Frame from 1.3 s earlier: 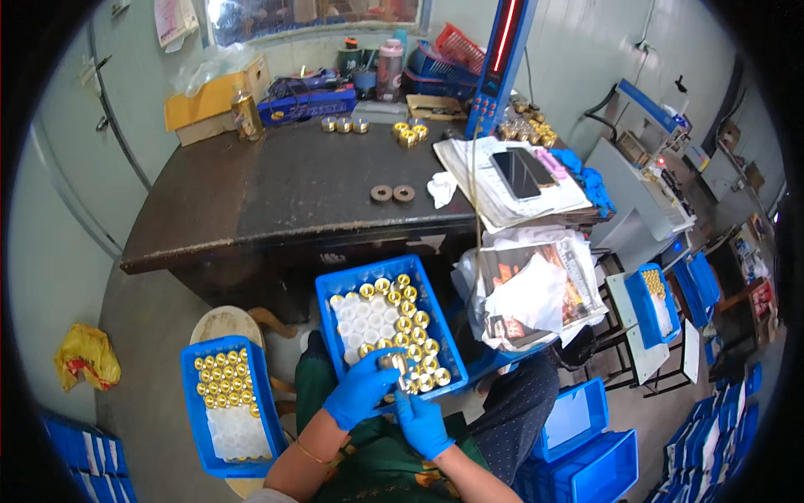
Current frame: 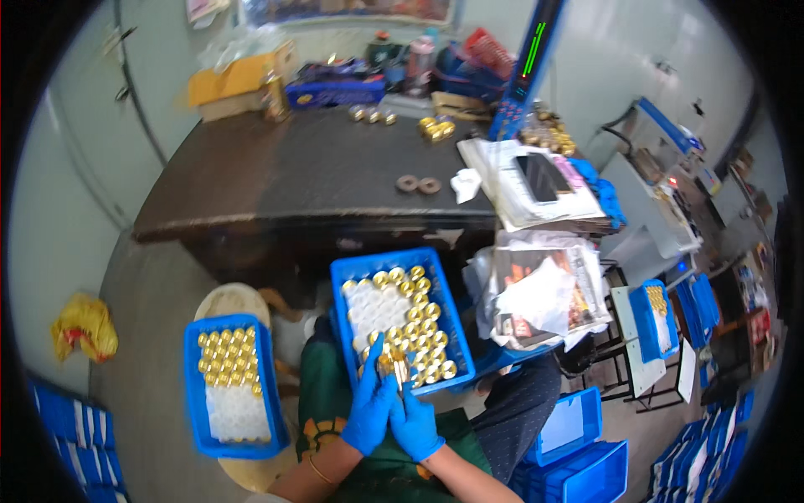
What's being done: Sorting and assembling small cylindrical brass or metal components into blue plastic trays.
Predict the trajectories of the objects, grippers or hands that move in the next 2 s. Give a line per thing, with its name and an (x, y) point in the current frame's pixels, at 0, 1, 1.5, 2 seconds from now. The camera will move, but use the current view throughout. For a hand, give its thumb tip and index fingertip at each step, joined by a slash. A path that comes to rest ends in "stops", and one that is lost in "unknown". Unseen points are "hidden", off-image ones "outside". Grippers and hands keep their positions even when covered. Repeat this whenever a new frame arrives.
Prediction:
steel plug gauge probe: (401, 371) (388, 389) (415, 387) (414, 364)
cylindrical brass component: (387, 363) (288, 382) (252, 386) (252, 386)
left hand: (390, 376)/(380, 344) (263, 392)/(235, 361) (392, 340)/(380, 335) (409, 352)/(418, 338)
right hand: (387, 399)/(394, 387) (387, 408)/(390, 408) (411, 408)/(413, 412) (409, 385)/(402, 399)

